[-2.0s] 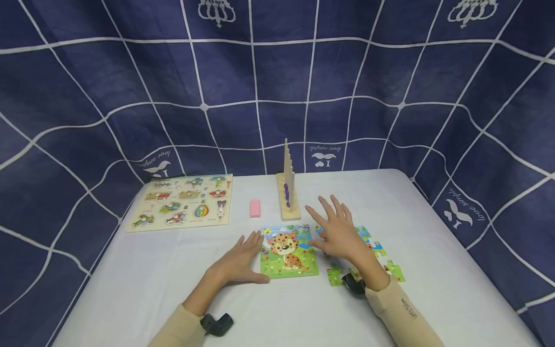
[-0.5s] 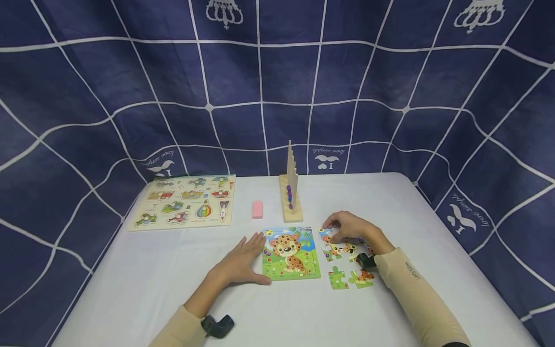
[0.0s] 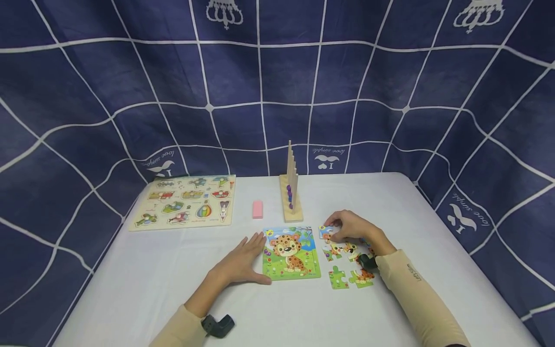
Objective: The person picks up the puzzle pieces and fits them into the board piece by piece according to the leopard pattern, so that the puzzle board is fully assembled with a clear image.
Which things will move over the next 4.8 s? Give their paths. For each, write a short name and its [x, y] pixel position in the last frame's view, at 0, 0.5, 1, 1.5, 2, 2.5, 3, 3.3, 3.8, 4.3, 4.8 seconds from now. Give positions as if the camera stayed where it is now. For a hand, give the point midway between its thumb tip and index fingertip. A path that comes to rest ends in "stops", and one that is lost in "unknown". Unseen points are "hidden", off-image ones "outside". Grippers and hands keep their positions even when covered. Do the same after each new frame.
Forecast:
blue corner puzzle piece with yellow spot and leopard ear: [327, 233] [325, 235] [309, 237] [294, 238] [278, 238] [273, 237] stops
right hand: [327, 236] [323, 238] [311, 242] [296, 244] [279, 242] [272, 241] [272, 242] [271, 241] [267, 241] [274, 240] [296, 242]

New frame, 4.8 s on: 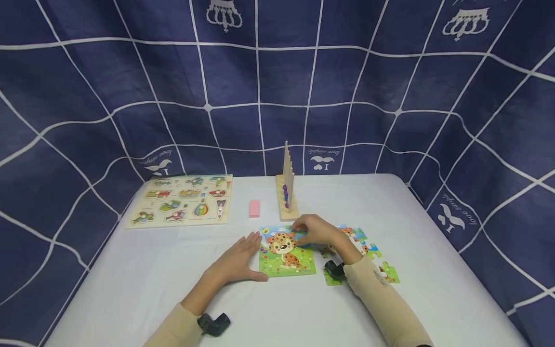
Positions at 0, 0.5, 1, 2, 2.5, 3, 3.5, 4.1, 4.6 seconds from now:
puzzle piece with leopard forehead and sky: [346, 231] [346, 231] [346, 231] [341, 232] [341, 232] [341, 232] [339, 231] [321, 234] [297, 235]
right hand: [291, 240] [311, 238] [331, 237] [345, 236] [345, 236] [345, 237] [342, 235] [324, 238] [300, 237]

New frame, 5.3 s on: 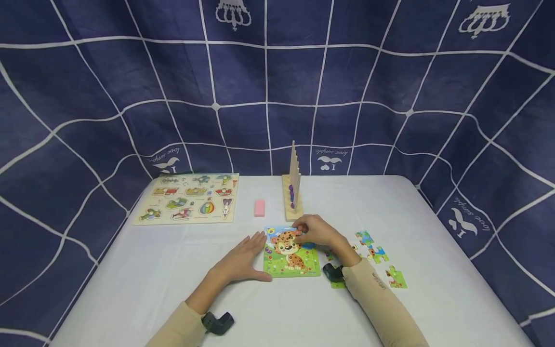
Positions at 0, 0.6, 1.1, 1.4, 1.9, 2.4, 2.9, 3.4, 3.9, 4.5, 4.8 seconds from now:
right hand: [290, 237] [289, 239] [288, 240] [288, 239] [288, 240] [290, 241] [301, 243] [323, 246] [349, 237] [361, 240] [364, 241]

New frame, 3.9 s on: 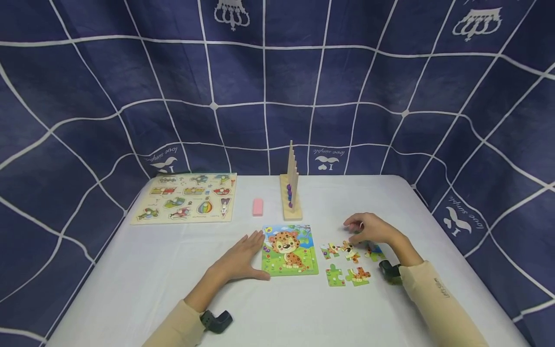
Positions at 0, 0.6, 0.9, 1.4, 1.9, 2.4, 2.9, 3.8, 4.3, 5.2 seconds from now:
blue corner puzzle piece with green tree: [361, 236] [361, 236] [361, 235] [363, 236] [364, 237] [364, 238] [364, 236] [351, 234] [338, 234] [312, 232]
right hand: [346, 236] [358, 239] [361, 240] [363, 240] [365, 242] [366, 242] [367, 240] [355, 238] [340, 238] [314, 235]

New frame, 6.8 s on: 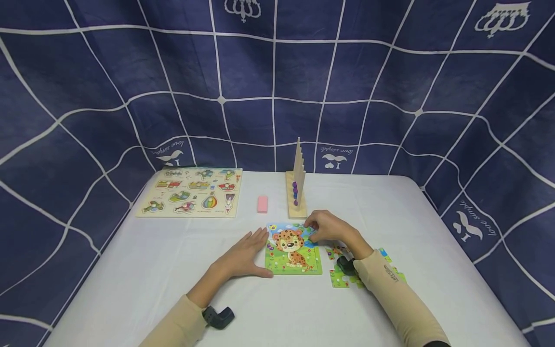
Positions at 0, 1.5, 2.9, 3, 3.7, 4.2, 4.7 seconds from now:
right hand: [306, 237] [304, 237] [304, 237] [306, 238] [323, 248] [333, 254] [337, 256]

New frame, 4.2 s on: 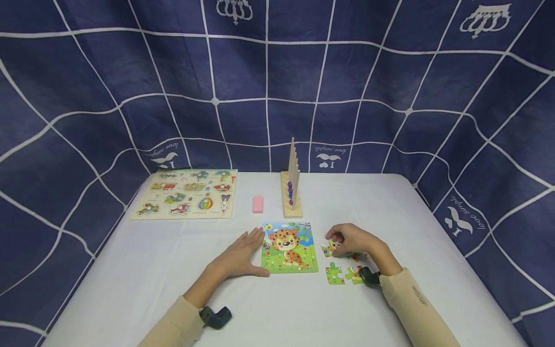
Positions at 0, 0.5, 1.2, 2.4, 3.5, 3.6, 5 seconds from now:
green edge puzzle piece with leopard cheek: [330, 248] [330, 248] [330, 247] [328, 246] [326, 243] [325, 243] [282, 243]
right hand: [328, 251] [332, 253] [332, 253] [331, 252] [329, 249] [328, 249] [286, 249]

